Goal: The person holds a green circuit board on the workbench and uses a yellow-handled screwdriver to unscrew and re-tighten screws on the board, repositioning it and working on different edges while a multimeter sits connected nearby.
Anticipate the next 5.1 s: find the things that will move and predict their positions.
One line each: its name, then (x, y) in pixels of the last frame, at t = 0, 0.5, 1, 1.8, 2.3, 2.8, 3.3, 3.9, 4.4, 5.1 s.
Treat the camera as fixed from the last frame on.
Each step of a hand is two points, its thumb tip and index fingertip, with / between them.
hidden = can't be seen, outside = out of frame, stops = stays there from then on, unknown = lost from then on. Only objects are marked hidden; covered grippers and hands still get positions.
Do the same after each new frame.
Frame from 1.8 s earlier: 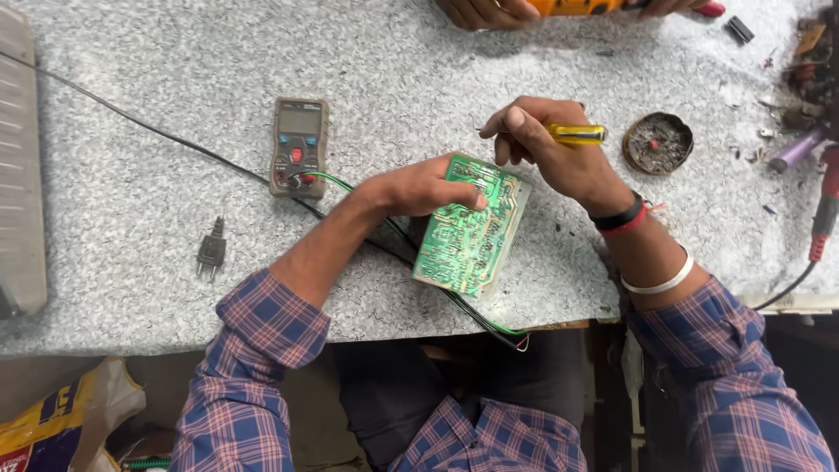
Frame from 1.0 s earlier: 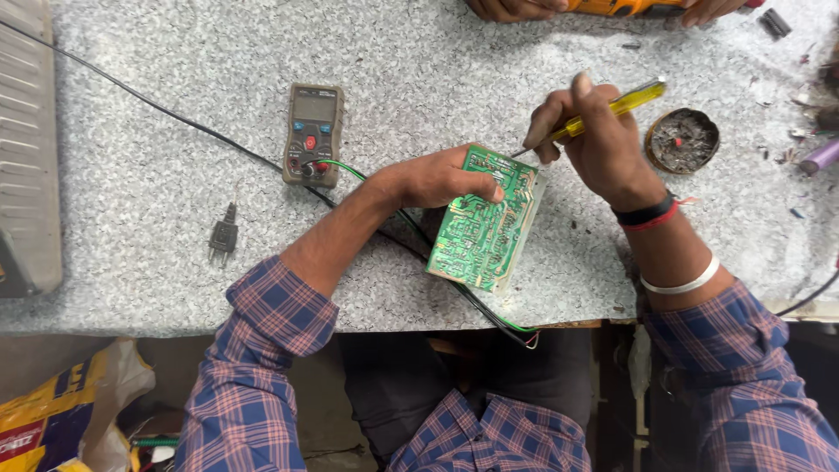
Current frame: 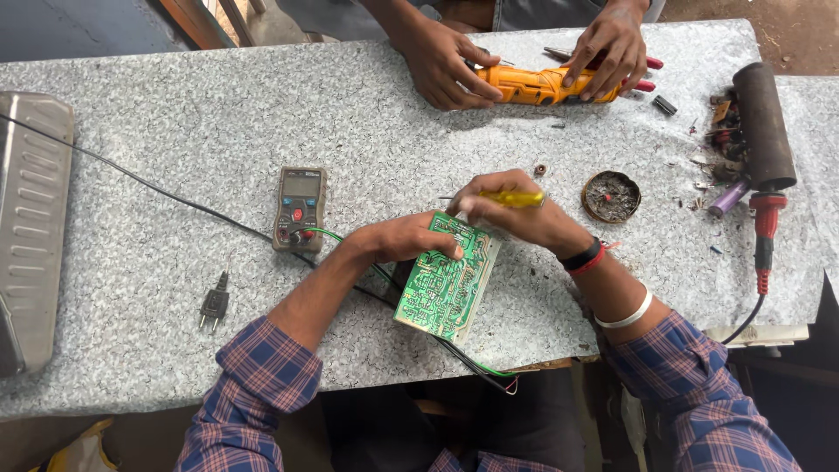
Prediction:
green circuit board: (447, 278) (424, 262) (454, 266) (443, 247) (443, 252) (440, 253) (438, 256) stops
yellow-handled screwdriver: (499, 198) (479, 188) (529, 189) (546, 183) (518, 200) (516, 207) (505, 225) (506, 222) (508, 223) (501, 226)
left hand: (457, 253)/(462, 255) (439, 237)/(451, 225) (470, 237)/(478, 219) (461, 212)/(476, 203) (434, 169)/(482, 213) (435, 172)/(481, 215) (438, 172)/(481, 222) (430, 170)/(475, 221) (434, 168)/(478, 221) (428, 167)/(470, 213)
right hand: (464, 208)/(455, 213) (445, 209)/(444, 202) (524, 176)/(483, 204) (520, 166)/(505, 197) (487, 195)/(487, 205) (495, 222)/(486, 216) (478, 237)/(474, 238) (475, 241)/(468, 236) (476, 238)/(473, 236) (468, 237)/(466, 236)

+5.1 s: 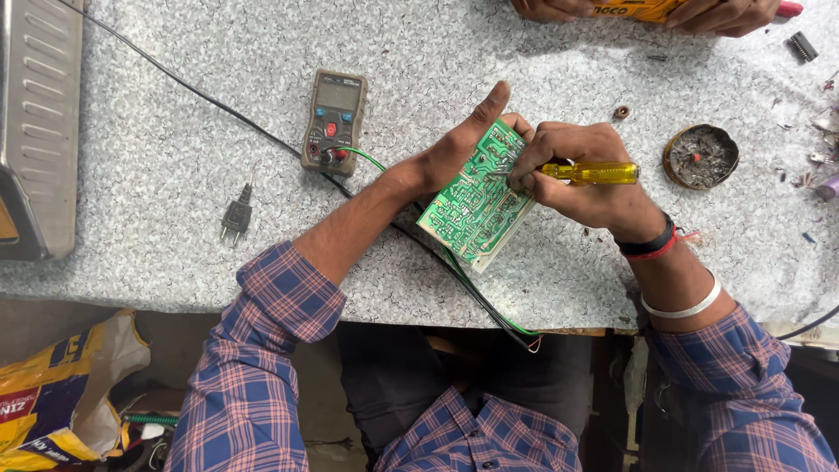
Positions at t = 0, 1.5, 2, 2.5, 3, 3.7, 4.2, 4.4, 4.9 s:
green circuit board: (480, 195) (474, 197) (477, 200) (481, 201) (485, 207) (526, 174) (520, 175) (510, 184) (510, 189)
yellow-handled screwdriver: (572, 173) (564, 168) (577, 161) (573, 132) (563, 152) (620, 104) (619, 114) (605, 124) (608, 120)
left hand: (496, 88)/(531, 151) (495, 81)/(526, 148) (499, 91)/(525, 153) (497, 111)/(533, 128) (515, 122)/(525, 120) (509, 167)/(536, 125) (492, 148)/(517, 124) (497, 152)/(505, 154) (512, 160)/(491, 161)
right hand: (529, 180)/(526, 179) (523, 178)/(521, 176) (533, 172)/(530, 172) (533, 130)/(519, 124) (519, 167)/(535, 155) (572, 100)/(576, 107) (568, 133)/(577, 124) (561, 145)/(568, 141) (583, 100)/(558, 124)

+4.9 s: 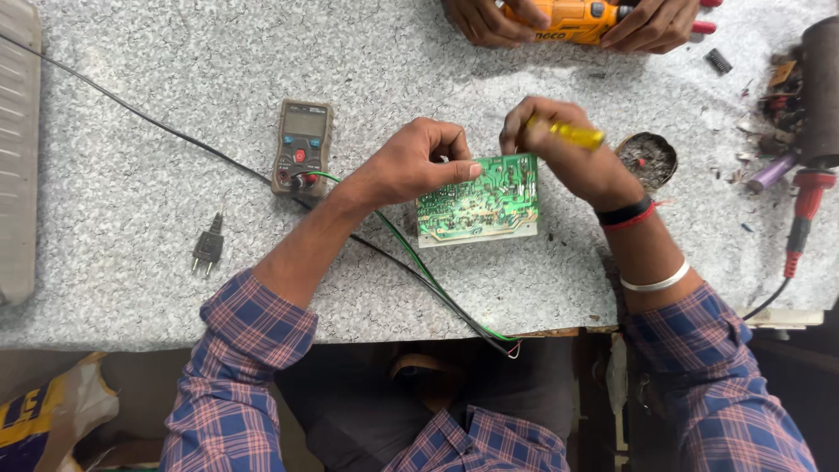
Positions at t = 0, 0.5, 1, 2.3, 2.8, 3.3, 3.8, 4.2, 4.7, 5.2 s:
left hand: (478, 173)/(459, 176) (480, 200)/(458, 179) (483, 203)/(455, 177) (484, 197)/(467, 182) (482, 194)/(464, 180) (488, 198)/(463, 187) (488, 198)/(463, 188) (490, 198)/(465, 185) (487, 196)/(471, 182) (487, 196)/(476, 183)
right hand: (536, 114)/(516, 138) (524, 125)/(505, 151) (519, 136)/(506, 163) (505, 140)/(498, 162) stops

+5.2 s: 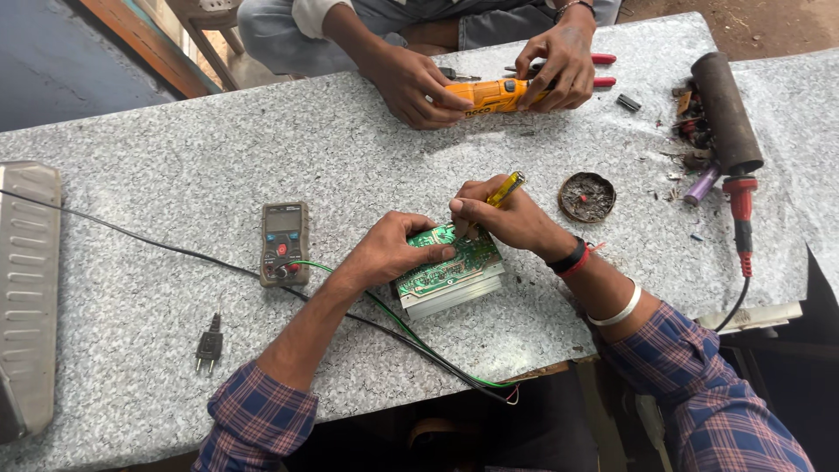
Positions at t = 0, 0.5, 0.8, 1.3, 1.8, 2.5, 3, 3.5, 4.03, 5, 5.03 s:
green circuit board: (447, 266) (447, 268) (448, 267) (450, 268) (451, 267) (451, 271) (445, 282) (435, 311) (415, 296) (446, 272) (445, 272)
yellow-handled screwdriver: (497, 198) (496, 197) (494, 198) (500, 196) (495, 204) (496, 205) (492, 189) (490, 190) (478, 216) (489, 202) (490, 202)
left hand: (452, 256)/(444, 245) (452, 256)/(445, 245) (452, 258)/(443, 238) (443, 276)/(450, 240) (441, 278)/(446, 236) (442, 283)/(443, 238) (438, 293)/(460, 252) (425, 325)/(456, 276) (415, 299)/(429, 254) (440, 263)/(438, 274) (440, 263)/(437, 275)
right hand: (455, 204)/(460, 228) (454, 203)/(461, 228) (456, 202)/(461, 227) (459, 199)/(459, 222) (452, 202)/(454, 227) (457, 206)/(455, 232) (464, 169)/(455, 201) (458, 165)/(451, 199) (436, 207)/(432, 239) (448, 217)/(455, 228) (448, 216)/(457, 228)

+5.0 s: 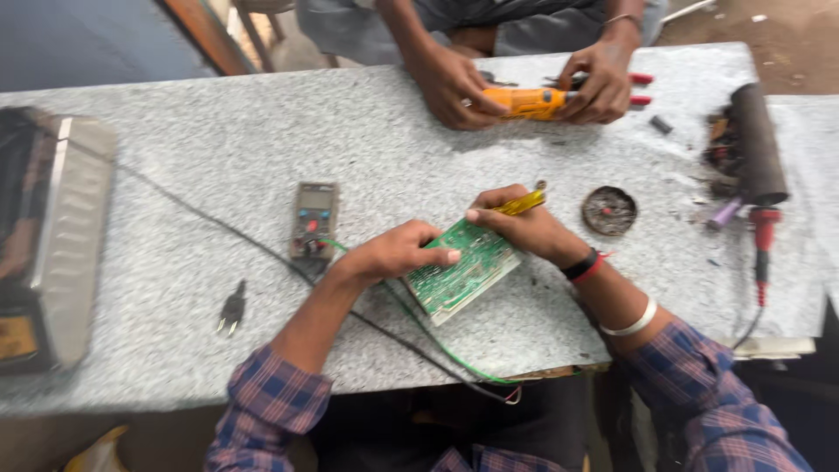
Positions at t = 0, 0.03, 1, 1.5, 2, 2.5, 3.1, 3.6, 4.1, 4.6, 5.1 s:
green circuit board: (461, 269) (460, 269) (469, 229) (464, 270) (458, 256) (450, 280) (452, 276) (451, 276) (453, 275) (454, 280) (448, 284)
yellow-handled screwdriver: (511, 207) (512, 207) (540, 175) (503, 218) (507, 215) (520, 204) (509, 228) (508, 232) (507, 239) (504, 239) (498, 240)
left hand: (457, 260)/(453, 270) (457, 260)/(453, 271) (450, 227)/(448, 201) (451, 220)/(457, 222) (417, 191)/(445, 204) (406, 204)/(461, 238) (403, 204)/(456, 234) (401, 202)/(454, 234) (402, 202)/(455, 233) (402, 202)/(450, 233) (394, 202)/(444, 233)
right hand: (471, 217)/(475, 228) (470, 216)/(477, 229) (512, 153)/(491, 177) (471, 244)/(467, 240) (475, 244)/(486, 247) (482, 202)/(469, 206) (473, 239)/(464, 241) (468, 238)/(462, 241) (466, 248)/(460, 249) (464, 255)/(459, 250) (460, 253)/(453, 253)

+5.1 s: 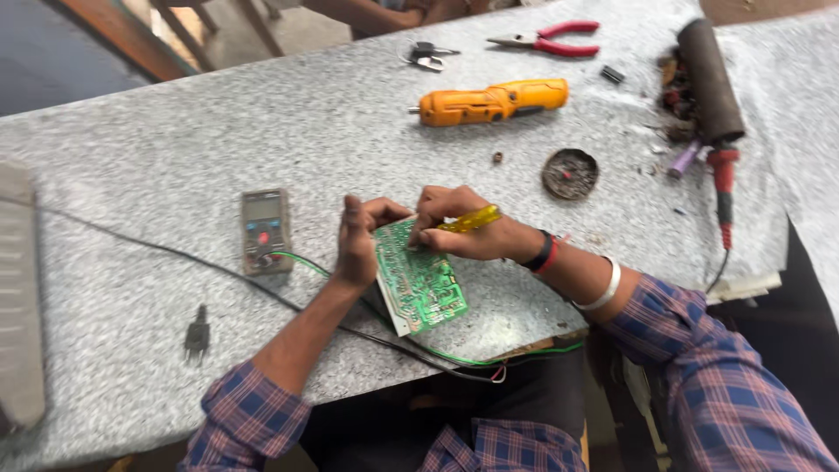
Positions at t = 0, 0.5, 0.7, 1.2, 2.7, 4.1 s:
yellow-handled screwdriver: (459, 224) (462, 225) (461, 225) (467, 215) (498, 155) (460, 203)
left hand: (347, 199)/(408, 221) (349, 196)/(414, 219) (352, 196)/(414, 220) (388, 196)/(416, 219) (404, 202)/(410, 227) (406, 202)/(400, 229)
right hand: (421, 245)/(416, 244) (425, 245)/(420, 239) (425, 246)/(420, 241) (426, 240)/(428, 238) (474, 137)/(445, 162) (426, 214)/(417, 207)

